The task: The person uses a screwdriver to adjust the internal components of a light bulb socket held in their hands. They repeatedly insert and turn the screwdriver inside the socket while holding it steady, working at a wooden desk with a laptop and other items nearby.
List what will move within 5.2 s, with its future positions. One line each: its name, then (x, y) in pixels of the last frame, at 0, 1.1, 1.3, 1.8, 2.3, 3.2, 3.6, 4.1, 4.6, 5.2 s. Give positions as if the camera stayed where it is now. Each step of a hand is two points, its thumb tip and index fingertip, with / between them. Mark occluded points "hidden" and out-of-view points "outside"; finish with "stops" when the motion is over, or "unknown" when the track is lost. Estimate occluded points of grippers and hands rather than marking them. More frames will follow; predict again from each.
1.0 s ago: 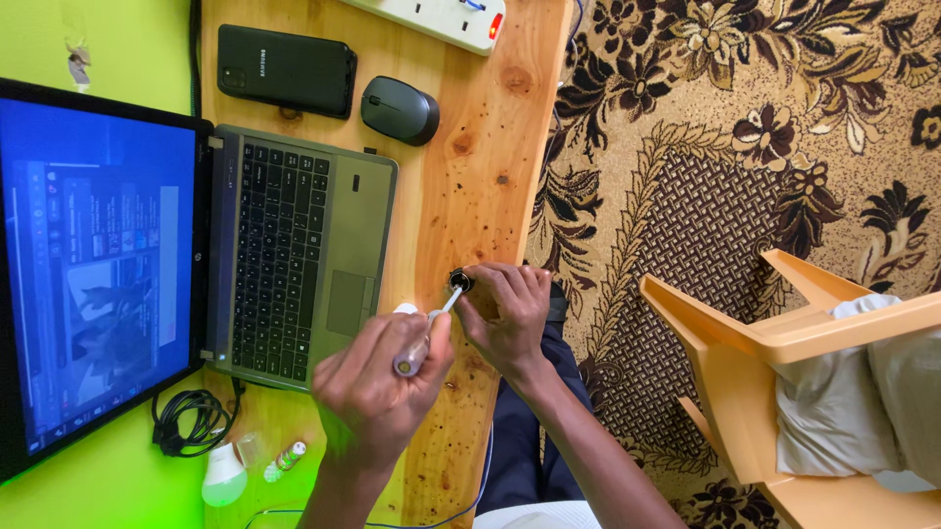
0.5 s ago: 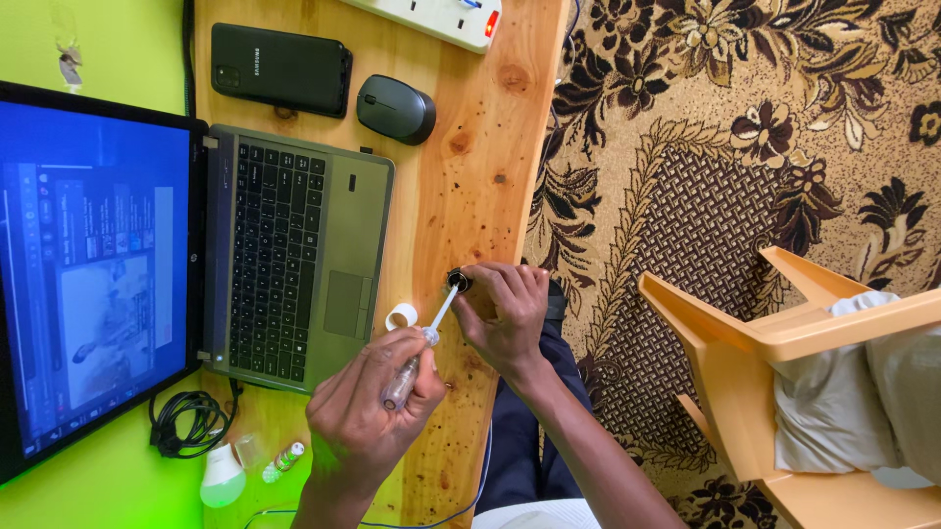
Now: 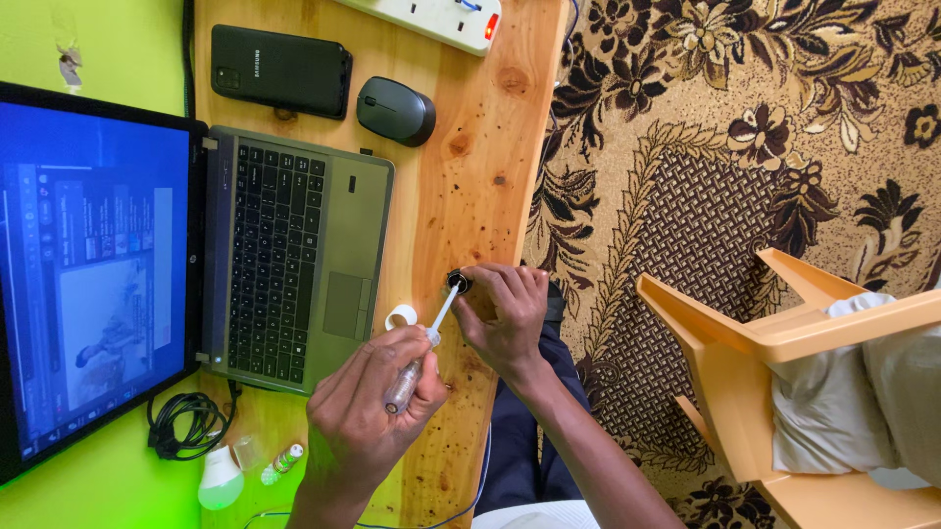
clear-handled screwdriver: (421, 353) (382, 363) (428, 318) (441, 306) (441, 304) (440, 299) (439, 300) (434, 300) (355, 358) (401, 369)
left hand: (427, 352)/(418, 338) (398, 318)/(395, 308) (464, 322)/(431, 275) (460, 302)/(445, 279) (460, 299)/(446, 277) (459, 296)/(442, 278) (461, 295)/(441, 279) (462, 296)/(441, 273) (358, 346)/(356, 332) (405, 369)/(393, 355)

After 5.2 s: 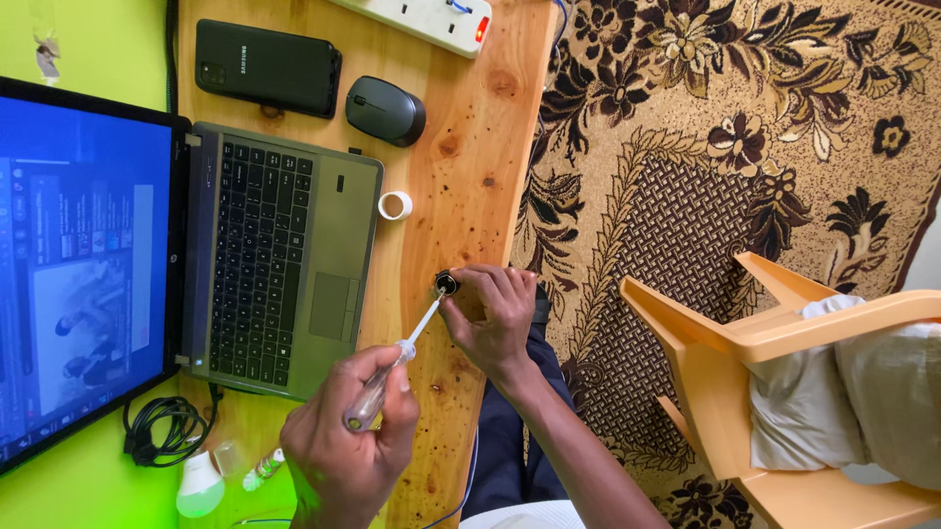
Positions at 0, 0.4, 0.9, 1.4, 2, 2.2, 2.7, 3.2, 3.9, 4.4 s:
clear-handled screwdriver: (393, 366) (397, 349) (402, 340) (403, 324) (405, 337) (406, 335) (403, 340) (413, 322) (395, 346) (394, 362)
left hand: (397, 366)/(385, 352) (405, 346)/(393, 334) (411, 335)/(400, 327) (413, 328)/(405, 312) (405, 359)/(420, 326) (410, 365)/(433, 332) (396, 375)/(431, 340) (404, 349)/(447, 321) (392, 381)/(408, 365) (394, 376)/(390, 348)

